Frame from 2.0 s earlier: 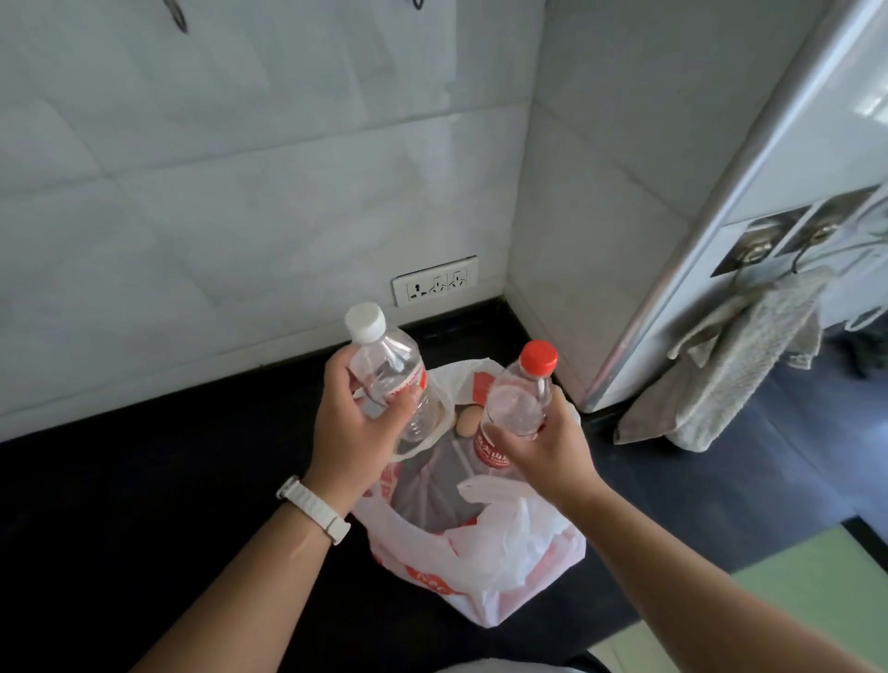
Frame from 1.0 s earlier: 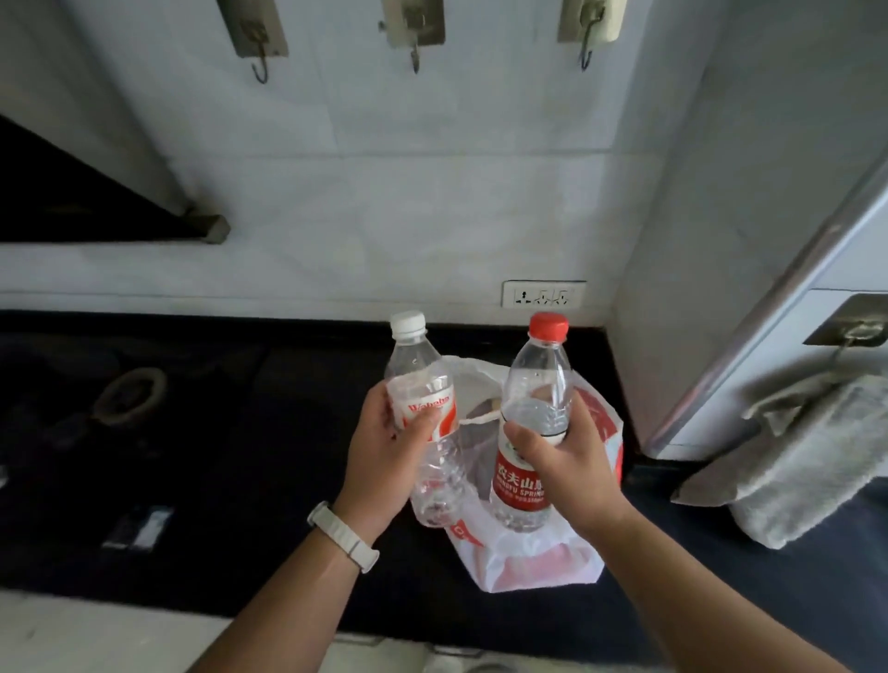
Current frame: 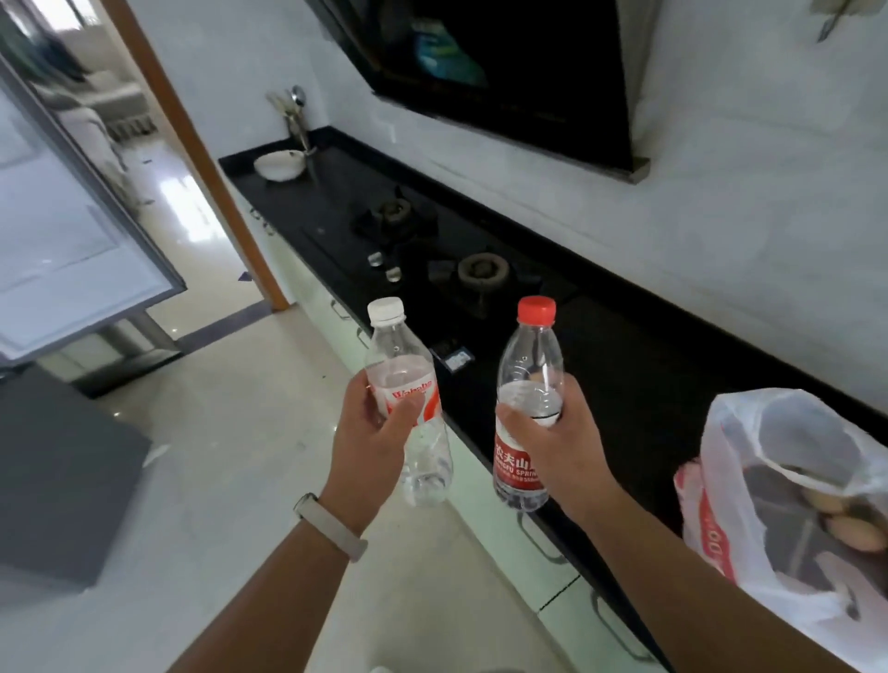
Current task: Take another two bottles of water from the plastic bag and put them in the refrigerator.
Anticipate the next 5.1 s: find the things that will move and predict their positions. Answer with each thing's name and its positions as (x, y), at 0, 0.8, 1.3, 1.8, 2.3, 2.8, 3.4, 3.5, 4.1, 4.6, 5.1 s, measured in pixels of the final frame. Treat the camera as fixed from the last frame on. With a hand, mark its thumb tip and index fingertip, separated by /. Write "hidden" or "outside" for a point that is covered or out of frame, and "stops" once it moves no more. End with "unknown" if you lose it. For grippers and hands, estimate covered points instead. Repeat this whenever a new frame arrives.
white-capped water bottle: (408, 402) (35, 426) (33, 327) outside outside outside outside outside outside outside outside
red-capped water bottle: (527, 405) (134, 366) (126, 284) (98, 262) outside outside outside outside outside outside outside
left hand: (417, 393)/(399, 369) (38, 410)/(23, 401) (34, 304)/(18, 316) outside outside outside outside outside outside outside outside
right hand: (497, 409)/(526, 376) (98, 385)/(124, 350) (102, 292)/(120, 275) (82, 273)/(88, 252) outside outside outside outside outside outside outside

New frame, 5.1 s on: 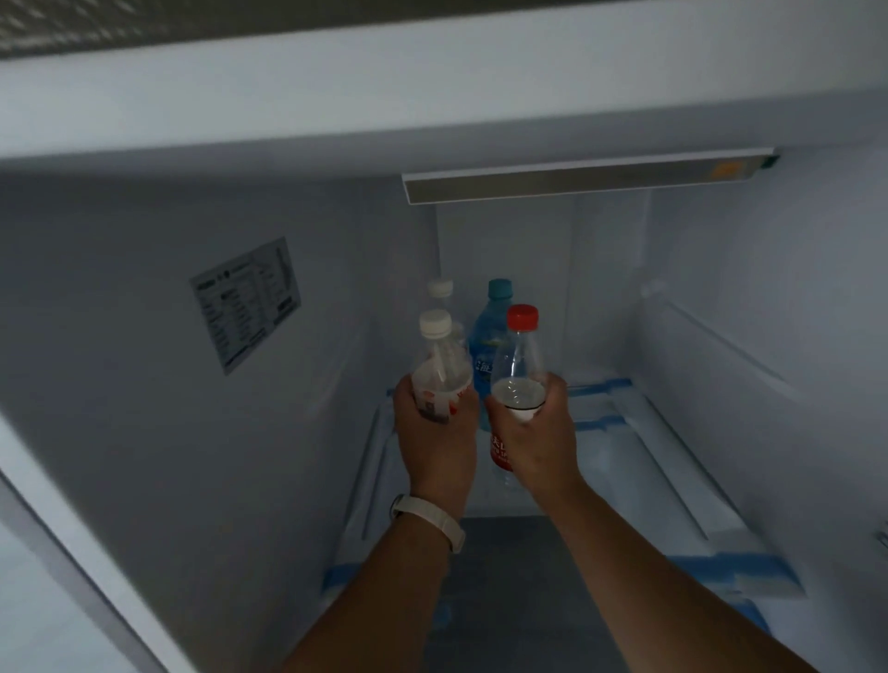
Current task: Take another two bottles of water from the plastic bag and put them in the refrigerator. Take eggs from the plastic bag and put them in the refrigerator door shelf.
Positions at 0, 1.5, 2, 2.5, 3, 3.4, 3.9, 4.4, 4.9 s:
left hand: (474, 386)/(442, 369) (454, 454)/(431, 415) outside/(418, 630) outside unknown
right hand: (486, 403)/(519, 381) (515, 499)/(525, 448) outside/(483, 601) outside unknown

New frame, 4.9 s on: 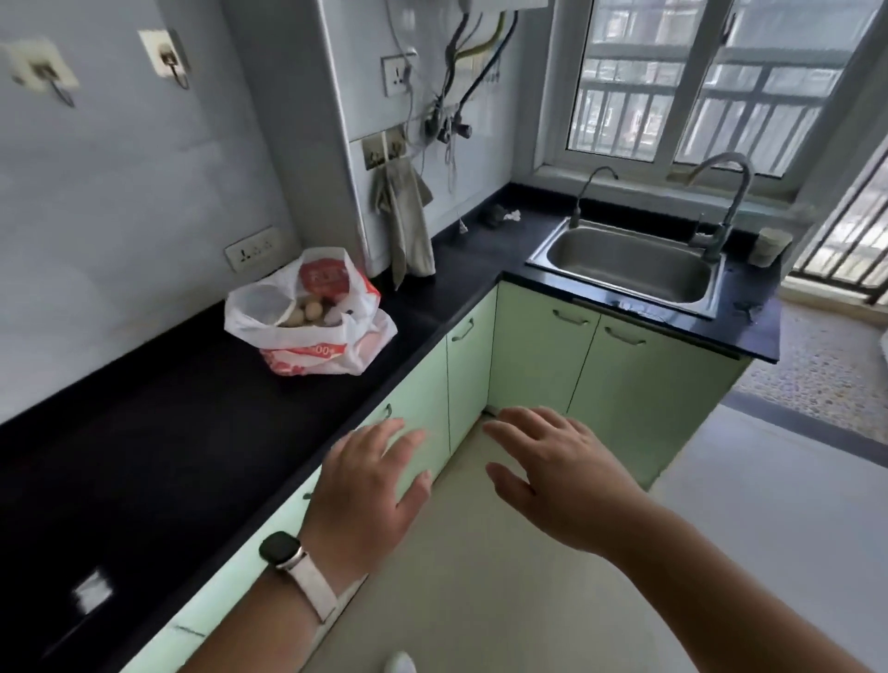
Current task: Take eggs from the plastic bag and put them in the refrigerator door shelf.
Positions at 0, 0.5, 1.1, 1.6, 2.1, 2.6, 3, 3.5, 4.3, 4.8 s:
brown egg: (294, 316) (294, 316) (294, 316) (294, 316) (294, 316) (294, 316) (295, 316) (302, 328) (290, 297) (301, 282)
brown egg: (314, 311) (314, 311) (314, 311) (314, 311) (314, 311) (314, 311) (309, 309) (317, 325) (317, 289) (331, 269)
left hand: (423, 472)/(419, 441) (302, 362)/(305, 346) (313, 307)/(310, 301) (328, 281)/(319, 275) (313, 299)/(307, 293) (300, 308)/(292, 299) (297, 313)/(295, 308) (306, 325)/(301, 323) (305, 289)/(293, 285) (314, 265)/(308, 268)
right hand: (486, 463)/(480, 420) (332, 344)/(336, 322) (335, 290)/(333, 282) (347, 270)/(340, 269) (322, 288)/(316, 283) (316, 298)/(305, 288) (307, 308)/(301, 306) (312, 321)/(306, 316) (307, 288)/(307, 280) (321, 265)/(325, 263)

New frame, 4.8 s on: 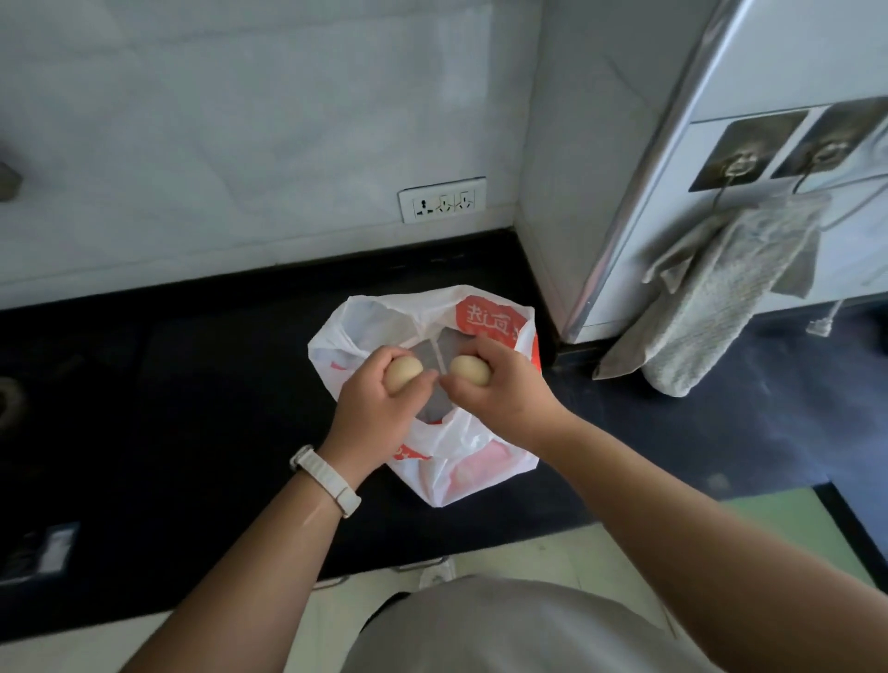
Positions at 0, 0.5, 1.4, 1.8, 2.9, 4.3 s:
brown egg: (402, 373) (335, 484) outside hidden hidden hidden
brown egg: (470, 369) (421, 441) outside outside outside hidden
left hand: (432, 370)/(422, 364) (375, 472)/(367, 473) outside unknown
right hand: (441, 378)/(453, 372) (395, 455)/(400, 458) outside unknown

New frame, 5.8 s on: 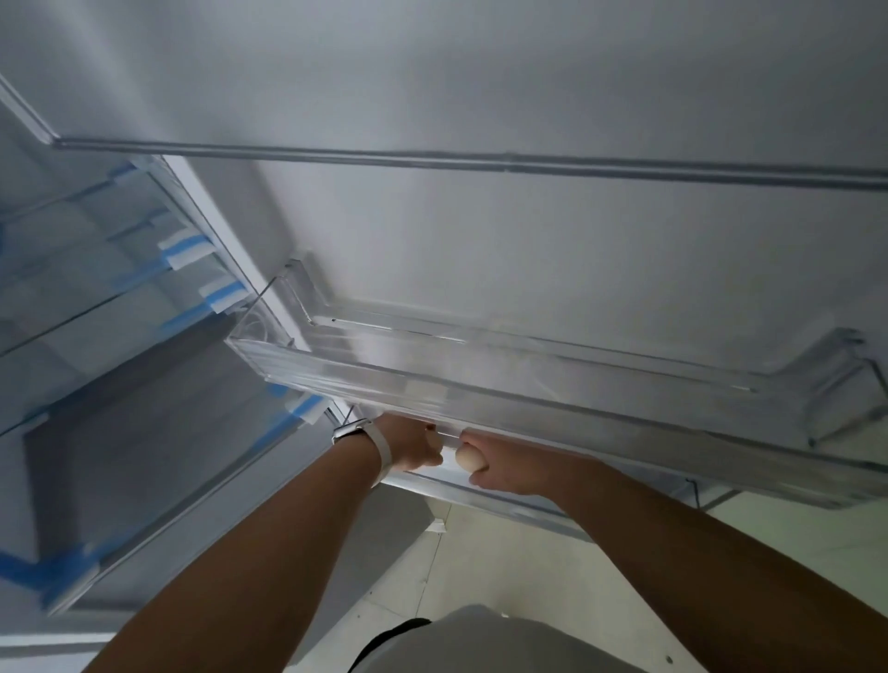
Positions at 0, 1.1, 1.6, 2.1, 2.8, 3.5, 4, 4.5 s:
left hand: (436, 454)/(426, 453) (392, 517)/(417, 472) (381, 663)/(425, 615) outside unknown
right hand: (479, 474)/(467, 460) (426, 513)/(442, 478) outside/(451, 648) outside unknown

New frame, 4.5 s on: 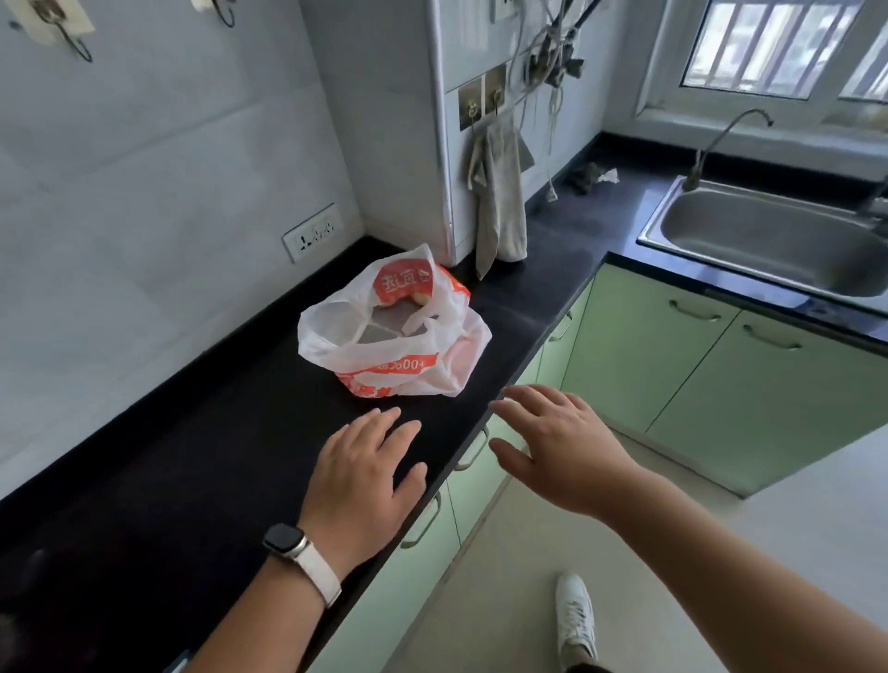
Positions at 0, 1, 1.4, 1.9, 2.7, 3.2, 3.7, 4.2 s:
left hand: (416, 466)/(408, 433) (466, 283)/(453, 282) (417, 292)/(410, 291) (401, 316)/(400, 315) (391, 294)/(386, 297) (397, 289)/(395, 286) (411, 299)/(404, 292) (415, 292)/(406, 290)
right hand: (492, 440)/(488, 402) (520, 285)/(515, 282) (455, 269)/(451, 266) (404, 302)/(394, 299) (414, 301)/(405, 290) (418, 312)/(408, 293) (422, 313)/(417, 298) (420, 290)/(410, 280)

